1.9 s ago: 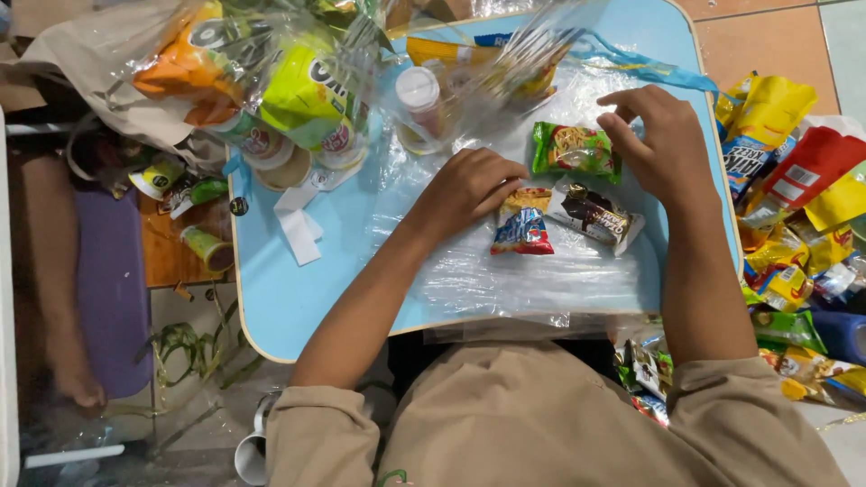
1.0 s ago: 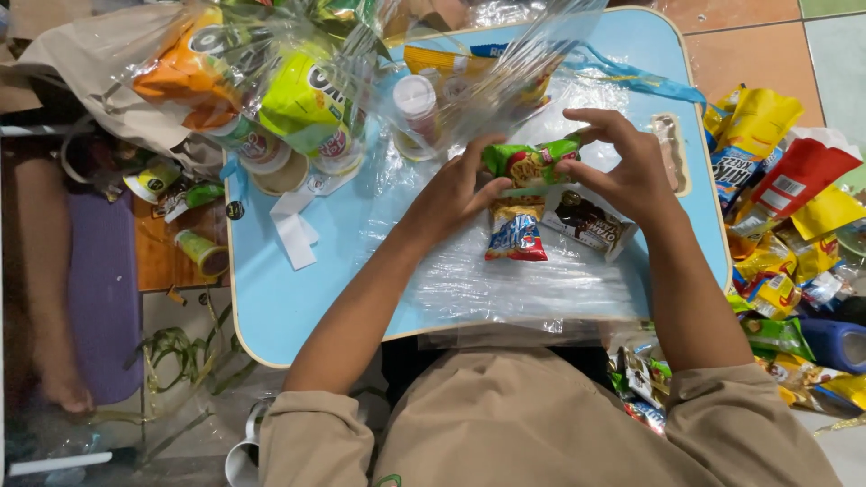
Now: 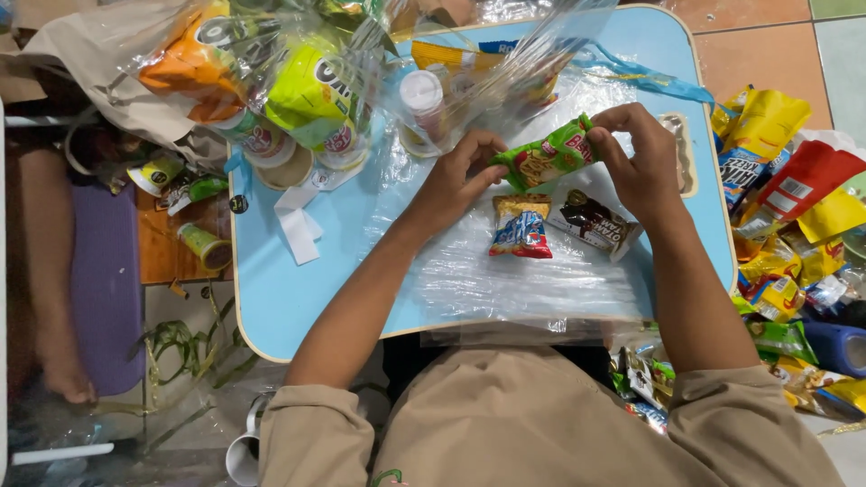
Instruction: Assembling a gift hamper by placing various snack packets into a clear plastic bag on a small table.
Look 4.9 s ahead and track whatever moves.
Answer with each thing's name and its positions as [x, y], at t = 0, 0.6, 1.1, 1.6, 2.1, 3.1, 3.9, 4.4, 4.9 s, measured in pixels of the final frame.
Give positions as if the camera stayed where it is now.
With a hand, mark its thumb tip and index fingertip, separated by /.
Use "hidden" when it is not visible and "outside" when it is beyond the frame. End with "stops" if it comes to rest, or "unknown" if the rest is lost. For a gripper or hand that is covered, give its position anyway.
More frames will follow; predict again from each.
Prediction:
green Bistik snack packet: [548, 154] [545, 143] [541, 143] [543, 141] [537, 144] [530, 138] [544, 154] [538, 156] [535, 155]
right hand: [592, 129]/[597, 129] [574, 154]/[585, 115] [567, 154]/[595, 95] [563, 155]/[579, 102] [542, 176]/[553, 111] [537, 182]/[559, 108] [551, 166]/[560, 119] [555, 161]/[564, 118] [571, 147]/[571, 124]

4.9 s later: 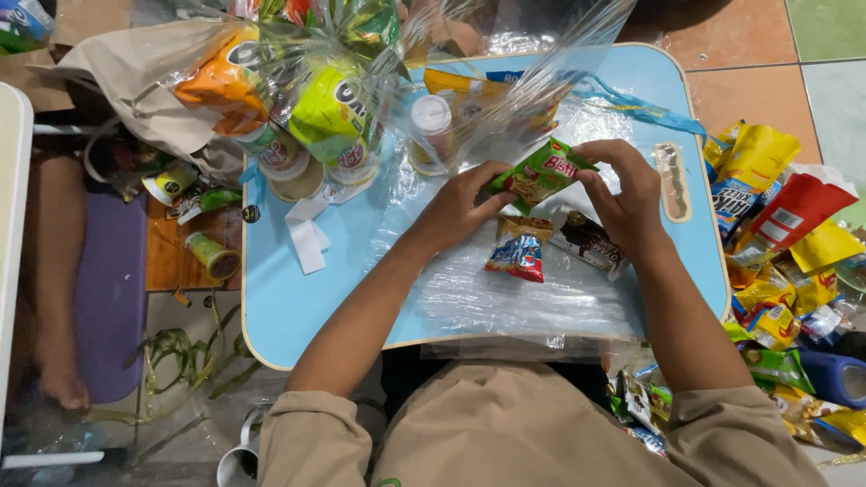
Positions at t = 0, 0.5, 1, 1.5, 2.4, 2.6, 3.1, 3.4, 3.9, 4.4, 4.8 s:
left hand: [512, 200]/[516, 175] [511, 203]/[514, 169] [513, 202]/[519, 169] [513, 202]/[505, 176] [499, 185]/[503, 176] [503, 190]/[503, 176] [499, 185]/[502, 178] [497, 184]/[503, 176] [509, 193]/[514, 171] stops
right hand: [575, 168]/[576, 146] [581, 158]/[583, 144] [582, 157]/[583, 150] [588, 154]/[592, 155] [594, 153]/[598, 152] [593, 153]/[597, 152] [594, 153]/[595, 150] [593, 153]/[596, 150] [588, 157]/[590, 153] [582, 160]/[583, 144] [582, 160]/[581, 148]

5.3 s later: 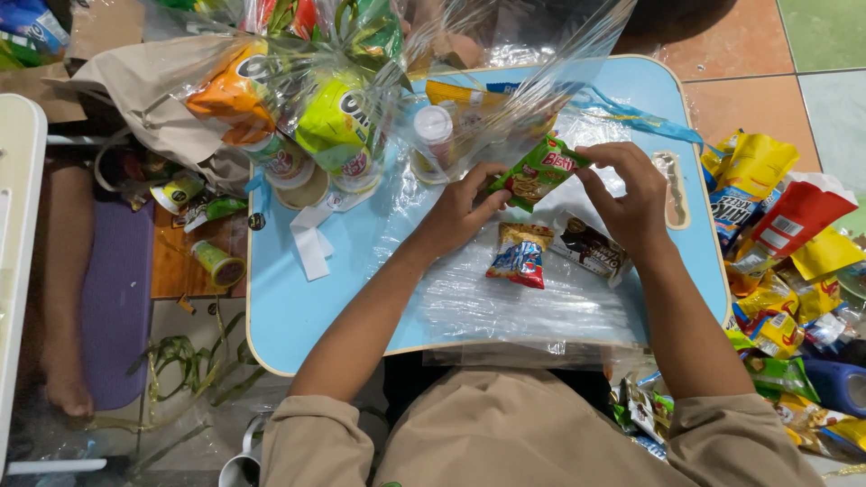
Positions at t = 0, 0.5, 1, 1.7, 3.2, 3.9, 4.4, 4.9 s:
green Bistik snack packet: [540, 172] [542, 172] [542, 172] [541, 178] [538, 182] [537, 189] [538, 187] [540, 182]
left hand: [506, 195]/[512, 172] [505, 194]/[510, 172] [506, 195]/[511, 172] [502, 196]/[512, 173] [516, 212]/[510, 177] [517, 216]/[512, 182] [517, 214]/[514, 174] [503, 203]/[512, 175]
right hand: [581, 163]/[581, 149] [582, 163]/[582, 147] [581, 163]/[582, 149] [561, 184]/[567, 145] [558, 189]/[572, 160] [559, 190]/[566, 168] [553, 191]/[561, 162] [563, 177]/[581, 162]

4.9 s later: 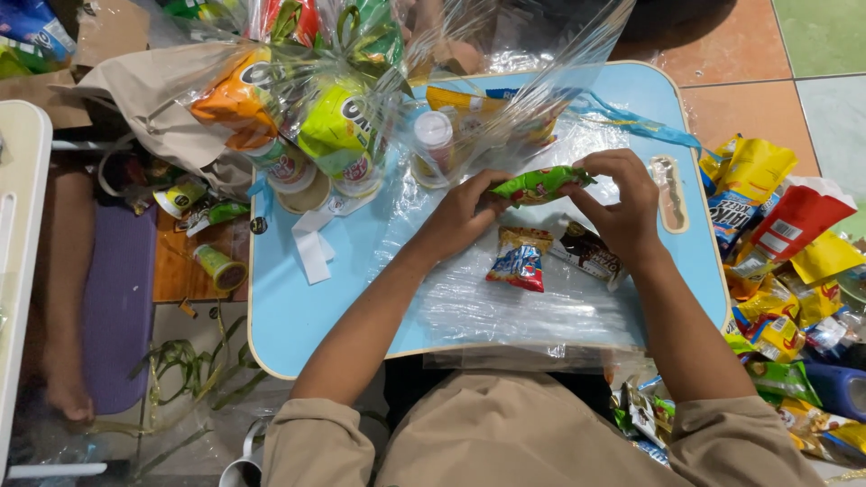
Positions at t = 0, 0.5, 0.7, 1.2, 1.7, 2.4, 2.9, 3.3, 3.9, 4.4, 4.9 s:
right hand: [562, 180]/[580, 166] [558, 187]/[583, 179] [565, 176]/[580, 183] [560, 181]/[578, 157] [575, 172]/[582, 164] [576, 171]/[584, 169] [562, 197]/[576, 167] [571, 182]/[579, 170] [565, 182]/[579, 178] [560, 186]/[569, 185] [554, 192]/[562, 188]

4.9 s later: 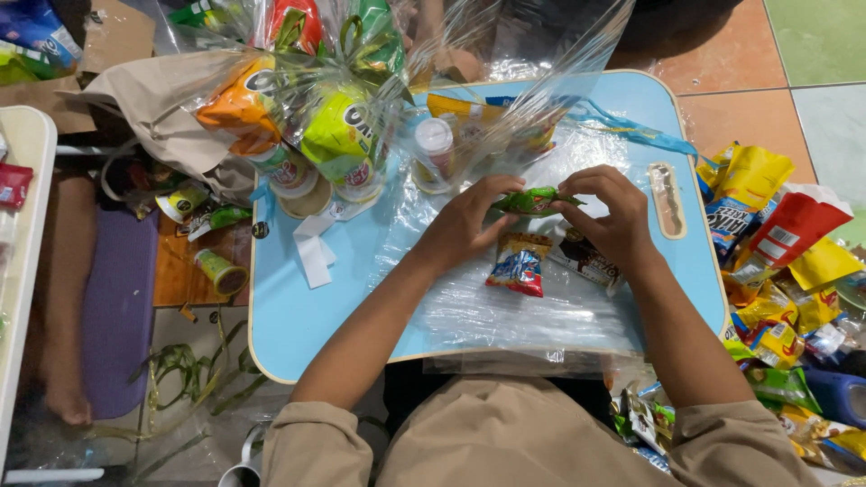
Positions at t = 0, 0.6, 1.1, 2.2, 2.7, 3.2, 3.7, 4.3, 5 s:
green Bistik snack packet: [532, 202] [530, 207] [528, 208] [527, 207] [520, 207] stops
left hand: [514, 218]/[520, 187] [520, 221]/[529, 207] [521, 221]/[527, 208] [520, 217]/[521, 204] [511, 210]/[516, 196] [510, 207]/[515, 195] [519, 217]/[519, 192] [514, 210]/[515, 187] [511, 210]/[512, 191]
right hand: [556, 197]/[563, 192] [542, 211]/[548, 203] [545, 207]/[549, 205] [553, 200]/[550, 195] [546, 207]/[544, 202] [543, 206]/[543, 197] [546, 204]/[544, 201] [544, 206]/[544, 195] [549, 198]/[544, 192]

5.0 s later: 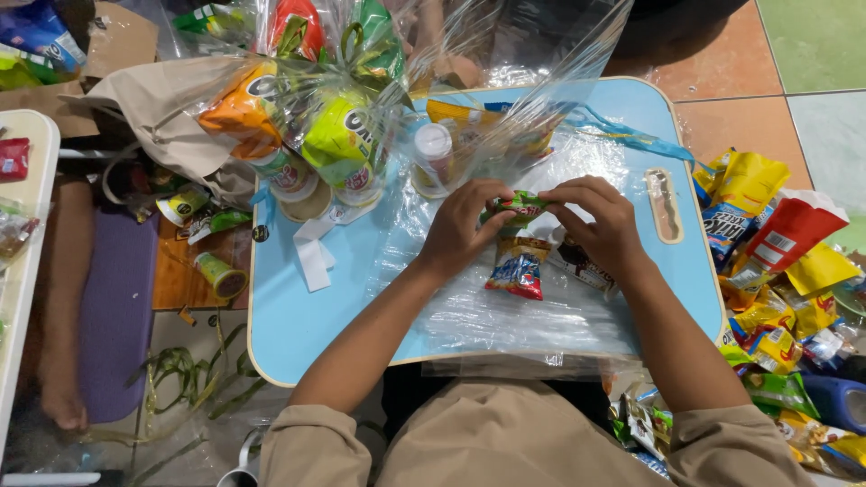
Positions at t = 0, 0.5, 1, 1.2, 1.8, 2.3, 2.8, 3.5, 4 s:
green Bistik snack packet: [517, 207] [515, 208] [515, 209] [517, 208] [536, 200] stops
left hand: [512, 212]/[513, 193] [516, 213]/[515, 195] [518, 215]/[514, 201] [519, 218]/[518, 197] [516, 224]/[518, 184] [524, 225]/[526, 183] [521, 225]/[518, 186] [521, 222]/[519, 189] [515, 219]/[520, 188]
right hand: [549, 200]/[545, 194] [549, 200]/[542, 196] [549, 201]/[543, 199] [550, 200]/[545, 198] [576, 194]/[574, 177] [566, 196]/[571, 193] [576, 190]/[585, 194] [574, 198]/[578, 191] [579, 193]/[586, 194]

